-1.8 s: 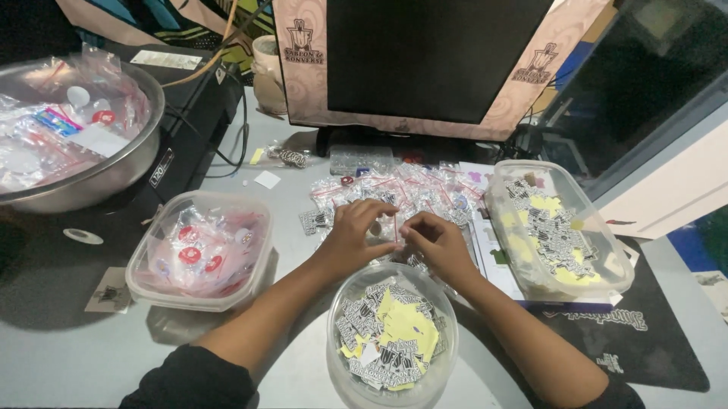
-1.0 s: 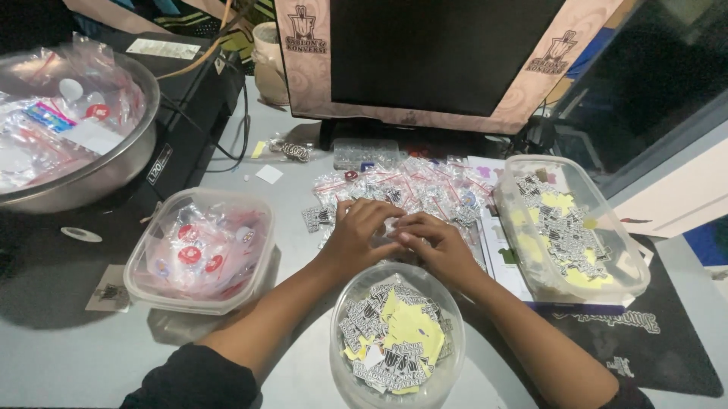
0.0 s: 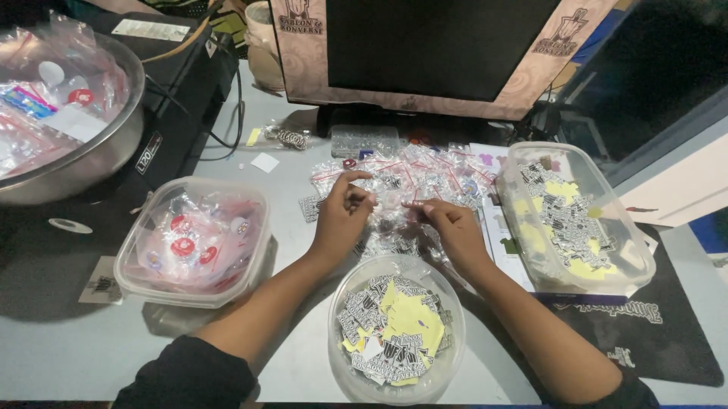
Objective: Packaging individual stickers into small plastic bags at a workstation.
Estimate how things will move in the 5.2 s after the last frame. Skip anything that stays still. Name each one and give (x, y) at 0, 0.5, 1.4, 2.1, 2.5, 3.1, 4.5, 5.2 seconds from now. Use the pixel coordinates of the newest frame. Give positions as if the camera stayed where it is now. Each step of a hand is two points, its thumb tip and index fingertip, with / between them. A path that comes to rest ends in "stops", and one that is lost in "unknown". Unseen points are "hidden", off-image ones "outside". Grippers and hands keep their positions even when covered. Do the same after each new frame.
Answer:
small clear zip bag with pale button: (390, 209) (388, 212) (388, 217) (382, 218) (385, 219) (382, 219) (390, 221) (396, 229)
black-and-white logo sticker: hidden hidden hidden (378, 300) (404, 311) (399, 238) (404, 217) (401, 227)
left hand: (372, 200)/(371, 180) (368, 204)/(373, 181) (394, 229)/(396, 198) (395, 230)/(395, 202) (396, 230)/(396, 202) (399, 231)/(396, 201) (399, 234)/(398, 200) (409, 241)/(405, 213)
right hand: (422, 207)/(410, 211) (405, 220)/(403, 210) (408, 226)/(404, 218) (384, 302)/(380, 290) (397, 302)/(376, 273) (414, 243)/(416, 246) (411, 218)/(408, 209) (402, 225)/(404, 219)

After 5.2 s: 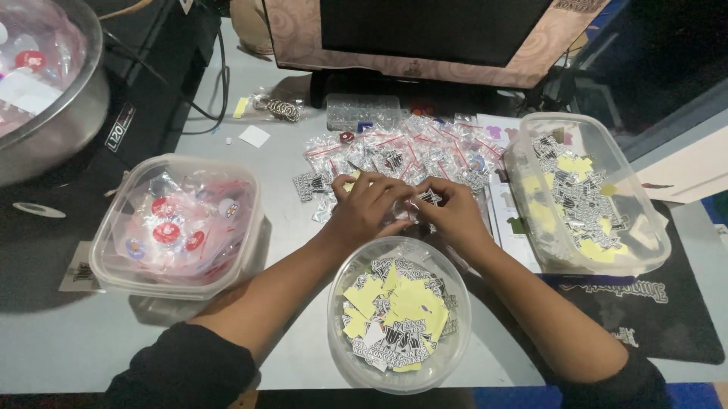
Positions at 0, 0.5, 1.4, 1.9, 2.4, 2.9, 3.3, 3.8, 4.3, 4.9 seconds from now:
small clear zip bag with pale button: (399, 208) (401, 205) (397, 203) (401, 204) (398, 195) (389, 190) (390, 189) (389, 192) (393, 193) (402, 207)
black-and-white logo sticker: hidden hidden hidden hidden hidden hidden hidden (413, 239) (415, 200) (414, 199)
left hand: (413, 220)/(409, 190) (412, 218)/(408, 184) (411, 217)/(408, 180) (415, 220)/(412, 183) (411, 213)/(403, 174) (403, 206)/(395, 170) (403, 208)/(396, 170) (404, 210)/(396, 172) (409, 211)/(400, 172) (415, 224)/(412, 184)
right hand: (406, 204)/(408, 197) (402, 201)/(407, 205) (408, 201)/(413, 194) (405, 202)/(405, 195) (418, 188)/(415, 182) (369, 309)/(357, 288) (372, 308)/(366, 279) (407, 234)/(405, 221) (415, 194)/(416, 180) (408, 209)/(409, 194)

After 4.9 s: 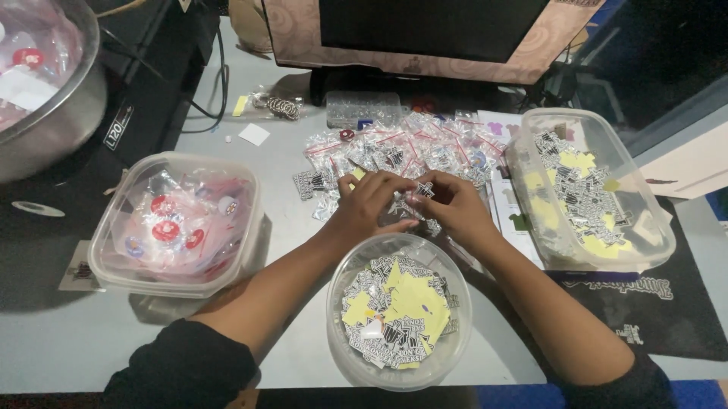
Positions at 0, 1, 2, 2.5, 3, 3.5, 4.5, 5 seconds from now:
small clear zip bag with pale button: (402, 204) (400, 203) (400, 202) (403, 201) (403, 203) (407, 208) (406, 187) (465, 155)
left hand: (416, 222)/(412, 182) (402, 204)/(400, 193) (398, 200)/(397, 192) (401, 199)/(398, 192) (399, 199)/(401, 194) (402, 205)/(403, 195) (398, 192)/(395, 168) (379, 179)/(385, 166)
right hand: (408, 206)/(409, 192) (410, 199)/(411, 193) (409, 210)/(409, 197) (413, 204)/(413, 194) (414, 205)/(414, 194) (415, 212)/(413, 201) (434, 174)/(417, 177) (457, 162)/(469, 136)

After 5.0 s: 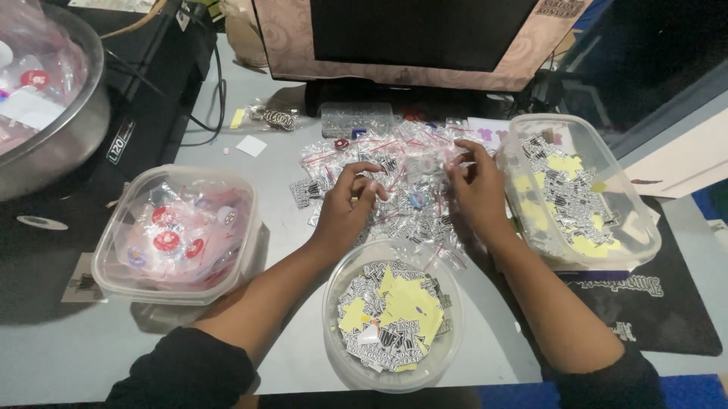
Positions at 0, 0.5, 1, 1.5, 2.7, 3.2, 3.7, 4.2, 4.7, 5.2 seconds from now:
small clear zip bag with brown button: (222, 217) (222, 217) (222, 217) (222, 217) (193, 202) (188, 219) (343, 197) (393, 198) (385, 192) (389, 190)
left hand: (372, 186)/(377, 173) (350, 169)/(365, 162) (323, 203)/(341, 185) (209, 248)/(200, 211) (158, 191)/(176, 178) (143, 212)/(155, 205) (333, 177)/(346, 178) (383, 199)/(391, 191) (392, 203)/(386, 176) (392, 209)/(385, 206)
right hand: (448, 168)/(458, 143) (386, 221)/(384, 183) (420, 184)/(422, 144) (437, 182)/(448, 147) (434, 184)/(449, 152) (434, 182)/(450, 148) (437, 187)/(446, 157) (396, 226)/(402, 177) (394, 214)/(397, 177) (394, 208)/(398, 204)

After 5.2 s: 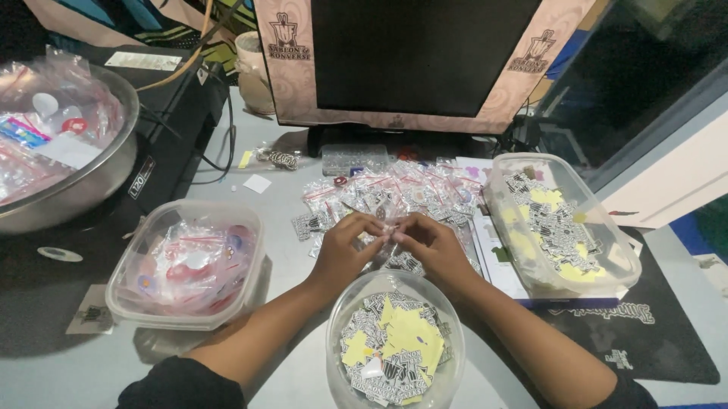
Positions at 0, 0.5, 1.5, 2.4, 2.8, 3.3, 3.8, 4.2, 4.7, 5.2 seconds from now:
small clear zip bag with brown button: (386, 223) (389, 234) (386, 236) (382, 230) (380, 233) (383, 236) stops
black-and-white logo sticker: hidden hidden hidden hidden hidden hidden hidden hidden (386, 293) (412, 224)
left hand: (388, 241)/(382, 238) (398, 252)/(389, 252) (375, 221)/(363, 194) (368, 215)/(367, 219) (395, 246)/(387, 205) (392, 249)/(389, 219) stops
right hand: (390, 239)/(394, 235) (386, 244)/(389, 237) (395, 239)/(403, 231) (416, 238)/(399, 228) (407, 243)/(389, 230) (402, 236)/(395, 226) (374, 354)/(363, 313) (373, 336)/(373, 320) (392, 294)/(396, 287) (418, 223)/(418, 210)

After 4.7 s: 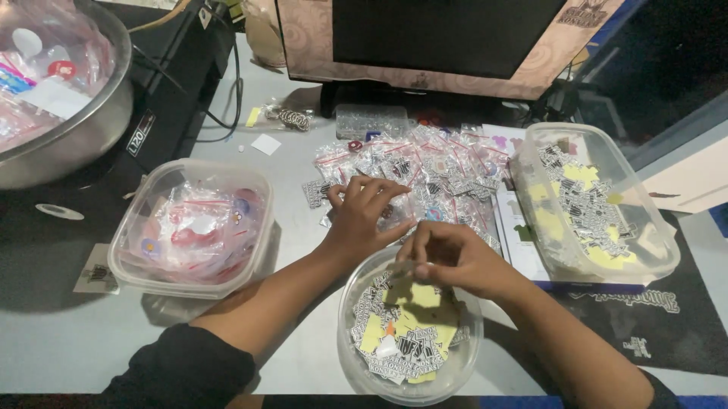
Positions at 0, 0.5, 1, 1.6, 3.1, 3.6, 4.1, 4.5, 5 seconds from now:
small clear zip bag with brown button: (395, 211) (399, 210) (405, 211) (406, 216) (411, 224) (412, 228) (410, 217) (411, 220) (399, 204)
black-and-white logo sticker: (404, 269) (434, 197) (417, 208) (411, 213) (413, 222) hidden hidden hidden hidden
left hand: (411, 222)/(407, 190) (410, 223)/(407, 189) (412, 225)/(410, 191) (413, 228)/(412, 196) (427, 243)/(423, 205) (425, 240)/(423, 216) (417, 229)/(420, 195) (421, 234)/(423, 205) (410, 216)/(399, 175)
right hand: (411, 272)/(415, 264) (442, 195)/(442, 181) (416, 208)/(422, 198) (418, 211)/(420, 202) (418, 221)/(426, 220) (421, 231)/(424, 227) (420, 215)/(418, 209) (417, 224)/(417, 209) (416, 244)/(417, 234)

